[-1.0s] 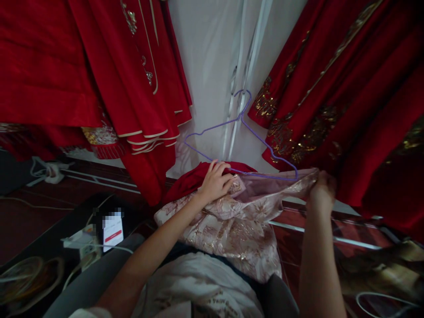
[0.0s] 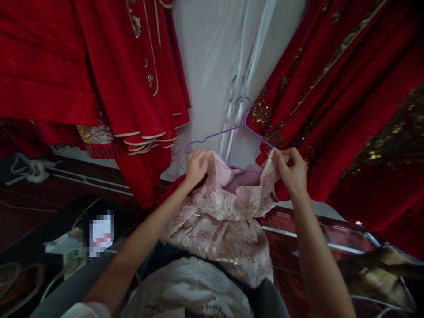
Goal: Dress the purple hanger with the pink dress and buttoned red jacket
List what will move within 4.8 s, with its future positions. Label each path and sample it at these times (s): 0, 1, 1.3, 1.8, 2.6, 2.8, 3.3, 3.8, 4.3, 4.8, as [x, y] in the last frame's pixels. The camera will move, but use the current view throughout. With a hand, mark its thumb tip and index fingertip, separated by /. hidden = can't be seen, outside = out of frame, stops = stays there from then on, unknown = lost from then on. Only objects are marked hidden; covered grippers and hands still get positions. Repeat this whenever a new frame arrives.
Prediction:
pink brocade dress: [224, 221] [224, 213] [220, 212] [220, 215] [221, 215] [221, 215] [221, 218] [225, 223] [223, 221] [228, 221]
red buttoned jacket: [174, 188] [174, 188] [174, 188] [174, 188] [178, 180] [178, 179] [171, 177] [194, 169] [191, 180] [198, 174]
left hand: [209, 156]/[212, 160] [188, 139]/[190, 143] [175, 149]/[177, 150] [194, 134]/[196, 144] unknown
right hand: [278, 152]/[279, 157] [278, 151]/[280, 156] [277, 150]/[279, 156] [272, 154]/[273, 159] [271, 153]/[273, 158] [270, 153]/[272, 158] [271, 153]/[274, 159] [272, 153]/[277, 158] [269, 153]/[271, 159] [273, 151]/[277, 156]

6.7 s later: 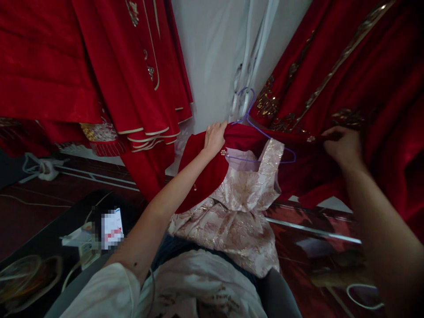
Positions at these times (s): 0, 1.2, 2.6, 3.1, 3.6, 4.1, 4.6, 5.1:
red buttoned jacket: [222, 155] [244, 169] [232, 171] [230, 171] [232, 172] [232, 172] [231, 170] [235, 164]
left hand: [218, 134]/[226, 126] [222, 166]/[218, 150] [228, 157]/[229, 155] [230, 156]/[230, 154] [234, 161]/[234, 159] [235, 161]/[234, 160] [231, 164]/[234, 160] [225, 165]/[227, 161]
right hand: [325, 142]/[317, 135] [247, 175]/[245, 159] [238, 158]/[240, 153] [239, 159]/[242, 155] [239, 156]/[239, 153] [238, 159]/[239, 153] [230, 175]/[243, 152] [259, 167]/[258, 161]

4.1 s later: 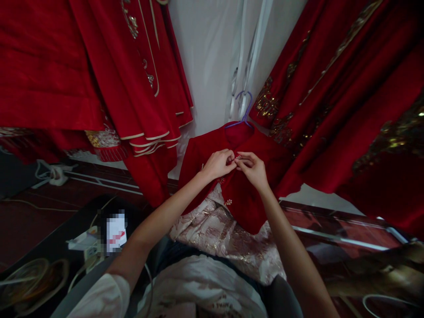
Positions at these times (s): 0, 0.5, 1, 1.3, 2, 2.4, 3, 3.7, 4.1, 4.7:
red buttoned jacket: [232, 175] [231, 172] [235, 167] [232, 167] [229, 170] [226, 171] [230, 168] [232, 168] [231, 169] [229, 171]
left hand: [235, 163]/[234, 163] [231, 167]/[234, 163] [224, 167]/[226, 164] [216, 166]/[228, 168] [212, 176]/[215, 173] [213, 174]/[206, 164] [212, 172]/[209, 167] [210, 170]/[210, 167] [209, 171]/[211, 167] [203, 200]/[198, 189]
right hand: [237, 161]/[238, 155] [230, 178]/[242, 155] [258, 169]/[257, 163] [231, 182]/[229, 170] [226, 180]/[229, 175] [233, 178]/[235, 171] [215, 167]/[218, 163] [215, 167]/[218, 164] [216, 167]/[217, 164] [230, 190]/[229, 187]

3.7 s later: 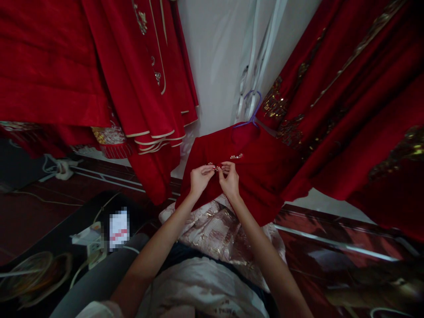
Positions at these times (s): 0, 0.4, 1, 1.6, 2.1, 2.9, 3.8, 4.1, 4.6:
left hand: [214, 171]/[214, 167] [214, 171]/[215, 168] [206, 201]/[201, 189] [208, 197]/[210, 196] [212, 218]/[214, 216] [210, 197]/[211, 194] [212, 197]/[212, 193] [211, 197]/[211, 193] [209, 191]/[209, 189]
right hand: [220, 168]/[223, 165] [221, 168]/[222, 165] [235, 192]/[234, 189] [228, 196]/[229, 192] [235, 209]/[235, 201] [217, 195]/[217, 190] [216, 194]/[215, 188] [215, 193]/[215, 188] [226, 204]/[224, 197]

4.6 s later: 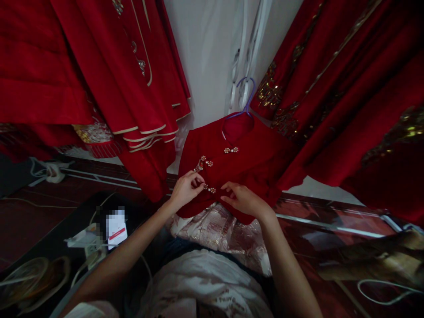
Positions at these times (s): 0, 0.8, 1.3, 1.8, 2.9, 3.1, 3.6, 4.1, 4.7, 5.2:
red buttoned jacket: [231, 166] [230, 166] [230, 169] [231, 167] [233, 171] [234, 170] [234, 173] [249, 164] [263, 135] [243, 135]
left hand: [204, 185]/[205, 183] [211, 193]/[210, 193] [206, 165]/[209, 161] [208, 165]/[211, 167] [237, 152]/[236, 150] [237, 151]/[238, 151] [235, 155]/[231, 151] [206, 153]/[203, 157] [208, 148]/[203, 141] unknown
right hand: [222, 197]/[220, 191] [215, 194]/[213, 190] [218, 194]/[217, 192] [218, 194]/[218, 192] [255, 191]/[249, 185] [256, 190]/[250, 184] [250, 177]/[247, 168] [231, 149]/[253, 141] [285, 130]/[292, 133] [275, 127]/[283, 143]

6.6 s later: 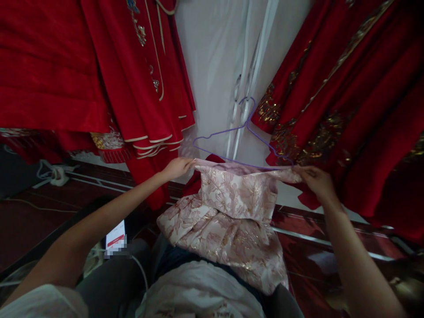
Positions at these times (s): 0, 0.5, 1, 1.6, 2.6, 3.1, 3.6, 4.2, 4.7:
red buttoned jacket: [202, 171] [202, 171] [202, 171] [202, 171] [202, 171] [202, 171] [191, 180] [184, 167] [197, 171]
left hand: [194, 162]/[193, 166] [224, 171]/[228, 171] [216, 172]/[218, 172] [224, 172]/[228, 173] [195, 144]/[196, 146] [202, 139]/[203, 147] [202, 159]/[198, 162] [206, 132]/[205, 133] [227, 135]/[226, 139]
right hand: [299, 164]/[299, 166] [279, 177]/[278, 178] [327, 178]/[327, 176] [287, 147]/[286, 146] [285, 148]/[287, 150] [283, 150]/[284, 151] [284, 149]/[285, 151] [286, 148]/[289, 152] [276, 147]/[280, 156]

